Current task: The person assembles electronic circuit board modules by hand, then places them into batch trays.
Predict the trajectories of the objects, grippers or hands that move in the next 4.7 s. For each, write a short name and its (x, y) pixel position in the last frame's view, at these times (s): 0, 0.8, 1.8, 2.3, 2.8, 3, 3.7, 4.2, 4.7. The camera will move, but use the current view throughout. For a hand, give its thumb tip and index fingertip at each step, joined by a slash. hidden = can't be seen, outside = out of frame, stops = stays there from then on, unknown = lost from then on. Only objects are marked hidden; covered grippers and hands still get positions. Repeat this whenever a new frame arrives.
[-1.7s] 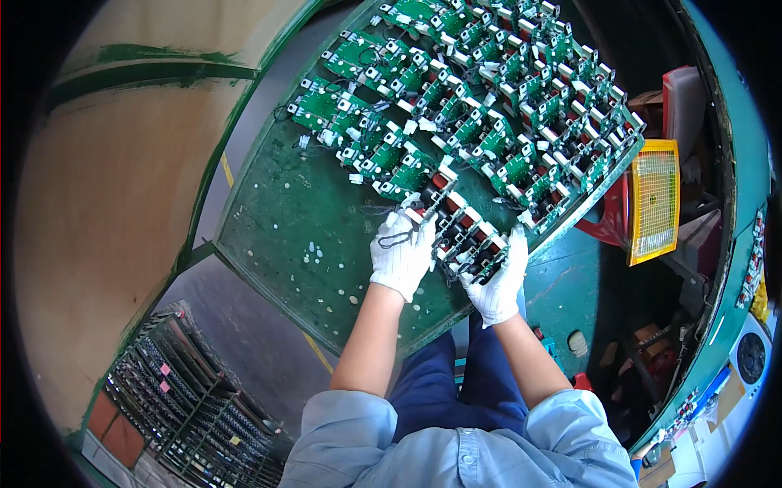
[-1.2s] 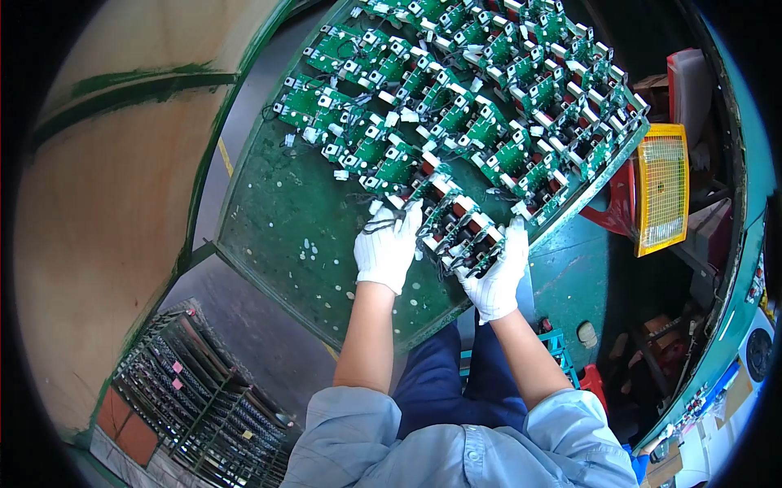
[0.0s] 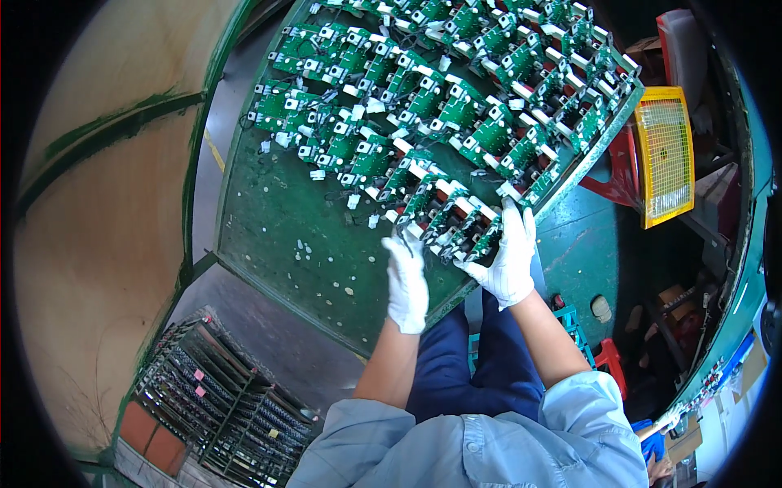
left hand: (412, 238)/(395, 226) (385, 183)/(374, 183) (381, 177)/(362, 158) (382, 243)/(360, 226) (384, 262)/(382, 247) (402, 228)/(404, 214) (582, 324)/(568, 307) (473, 289)/(459, 282) (655, 209)/(630, 203)
right hand: (460, 260)/(506, 202) (462, 258)/(500, 206) (467, 257)/(508, 204) (468, 259)/(504, 209) (508, 329)/(527, 310) (510, 329)/(524, 318) (598, 346)/(601, 335) (583, 333)/(581, 329) (632, 303)/(622, 301)

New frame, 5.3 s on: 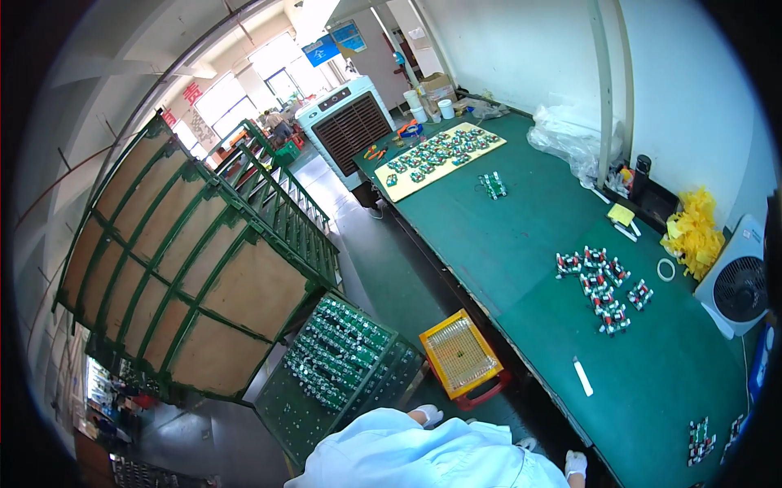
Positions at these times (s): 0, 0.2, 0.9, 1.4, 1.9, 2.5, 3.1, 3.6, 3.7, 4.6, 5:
left hand: (443, 413)/(434, 416) (488, 396)/(478, 402) (583, 388)/(592, 378) (600, 396)/(611, 374) (598, 391)/(607, 371) (598, 392)/(608, 372) (600, 397)/(610, 376) (605, 410)/(611, 385) (610, 415)/(617, 390) (551, 415)/(543, 412) (567, 429)/(564, 425)
right hand: (568, 449)/(568, 457) (578, 444)/(579, 450) (614, 458)/(621, 459) (628, 429)/(643, 436) (626, 428)/(640, 435) unknown

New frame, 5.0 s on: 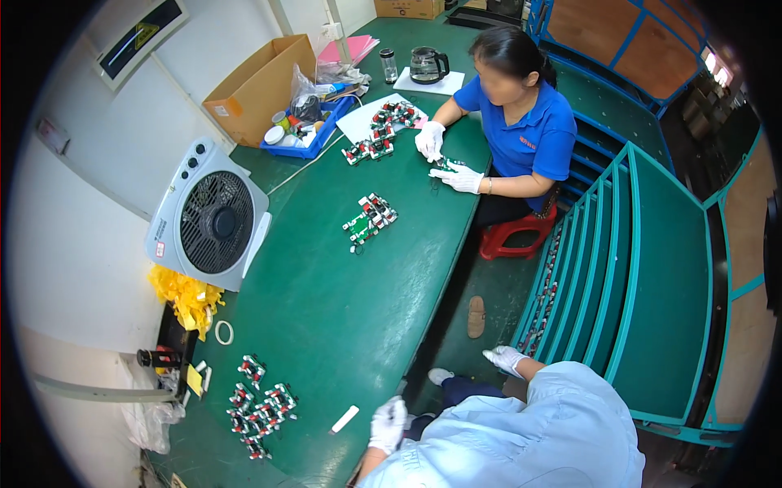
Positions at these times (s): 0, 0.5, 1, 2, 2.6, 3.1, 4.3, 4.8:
single green circuit board: outside outside outside outside outside outside outside (321, 350)
left hand: (401, 404)/(399, 401) (379, 439)/(380, 434) (395, 396)/(395, 395) outside outside (225, 482)/(222, 479) outside (358, 385)/(358, 386)
right hand: (481, 354)/(490, 358) (509, 338)/(518, 364) (408, 434)/(415, 425) outside/(356, 486) (295, 466)/(274, 458) (301, 475)/(283, 466) (332, 463)/(324, 463) (384, 281)/(378, 270)

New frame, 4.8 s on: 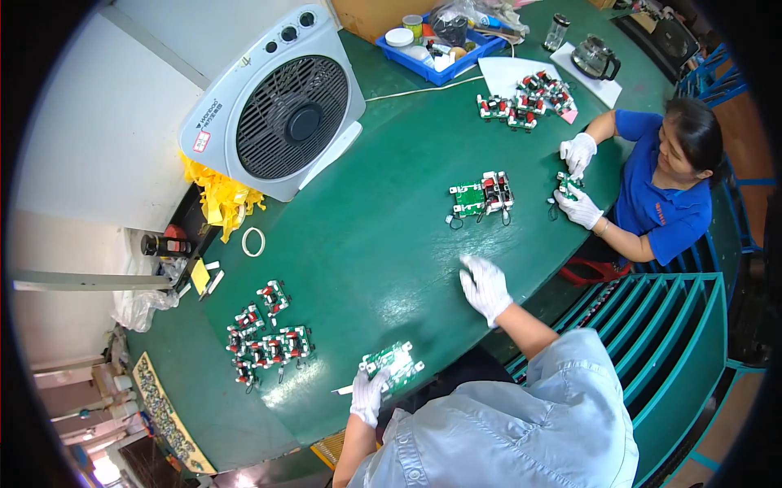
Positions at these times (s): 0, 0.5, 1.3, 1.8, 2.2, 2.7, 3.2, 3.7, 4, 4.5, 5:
single green circuit board: (391, 366) (392, 343) (438, 199) (435, 223) (382, 333) outside outside outside outside outside outside
stack of green circuit boards: (483, 196) (479, 196) (487, 197) (475, 220) (408, 322) outside outside outside outside outside outside
left hand: (386, 369)/(382, 365) (388, 339)/(380, 340) (453, 200)/(439, 204) (452, 224)/(427, 219) (395, 342)/(367, 336) outside outside outside outside outside outside
right hand: (460, 274)/(460, 260) (439, 220)/(434, 187) (490, 165)/(490, 147) (488, 220)/(497, 198) (430, 316)/(430, 282) outside/(358, 481) outside outside outside outside outside

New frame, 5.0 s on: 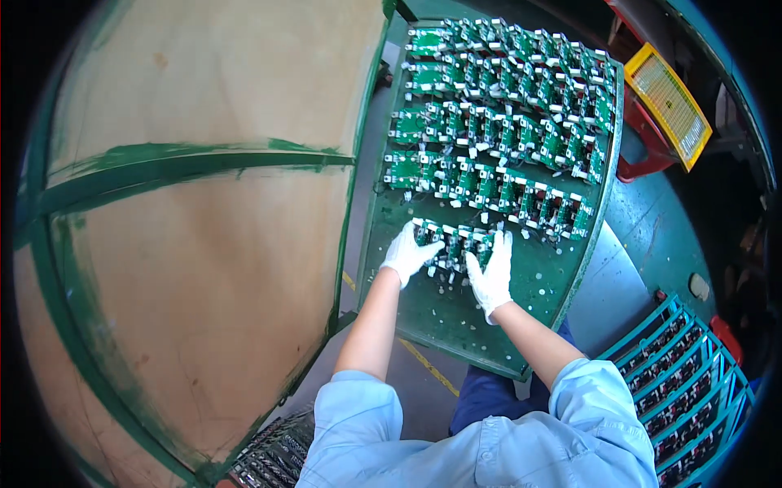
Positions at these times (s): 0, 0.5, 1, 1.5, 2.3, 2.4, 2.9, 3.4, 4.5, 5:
single green circuit board: (426, 237) (414, 238) (421, 230) (407, 214) (398, 213) (398, 213) (398, 213) (398, 213) hidden hidden
stack of green circuit boards: (466, 248) (461, 249) (482, 248) (479, 249) (464, 252) (468, 247) (455, 229) (450, 231) hidden hidden
left hand: (439, 245)/(420, 225) (410, 236)/(412, 236) (404, 230)/(402, 240) (391, 208)/(382, 213) (439, 245)/(434, 234) (437, 240)/(432, 227) (420, 219)/(411, 213) (404, 228)/(396, 219) (581, 239)/(569, 236) (714, 141)/(706, 128)
right hand: (471, 258)/(499, 232) (479, 275)/(506, 246) (430, 270)/(424, 248) (433, 276)/(428, 252) (474, 274)/(503, 248) (472, 271)/(502, 247) (464, 249)/(498, 227) (505, 320)/(514, 305) (682, 338)/(675, 329) (736, 279)/(728, 277)

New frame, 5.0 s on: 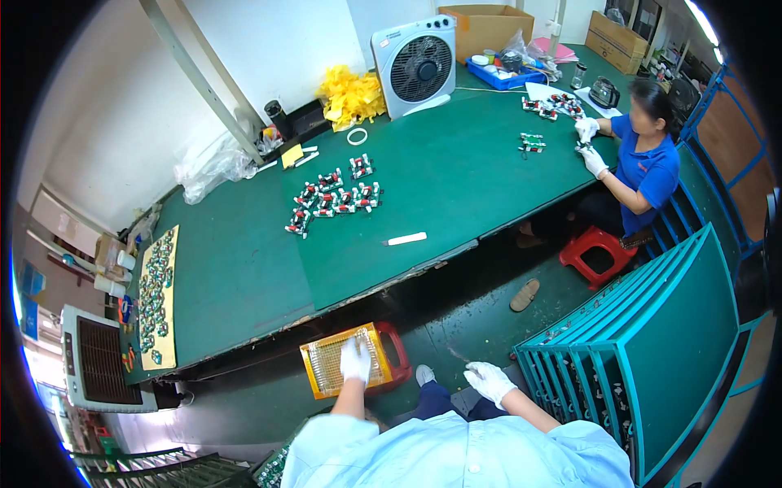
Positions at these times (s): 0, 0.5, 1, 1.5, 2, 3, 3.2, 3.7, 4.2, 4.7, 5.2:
white-handled brush: (406, 239) (406, 239) (393, 266) (429, 224) (427, 218) (435, 211) (435, 211) (444, 222) (475, 224) (456, 219) (449, 197)
red stool with yellow grid top: (346, 361) (346, 361) (346, 361) (346, 361) (346, 361) (368, 393) (396, 387) (389, 390) (384, 425) (370, 392) (354, 350)
left hand: (365, 344)/(357, 341) (369, 268)/(352, 265) (364, 281)/(347, 278) (362, 284)/(345, 280) (344, 296)/(321, 298) (412, 395)/(387, 381) (443, 383)/(414, 375) (402, 363)/(392, 362) (427, 352)/(423, 359) (396, 347)/(394, 353) (350, 327)/(357, 332)
right hand: (468, 375)/(470, 368) (436, 313)/(441, 304) (402, 276)/(402, 268) (433, 237)/(432, 227) (436, 225)/(436, 212) (442, 214)/(443, 204) (443, 215)/(443, 204) (453, 228)/(450, 215) (477, 226)/(476, 215) (457, 224)/(460, 212) (451, 205)/(449, 199)

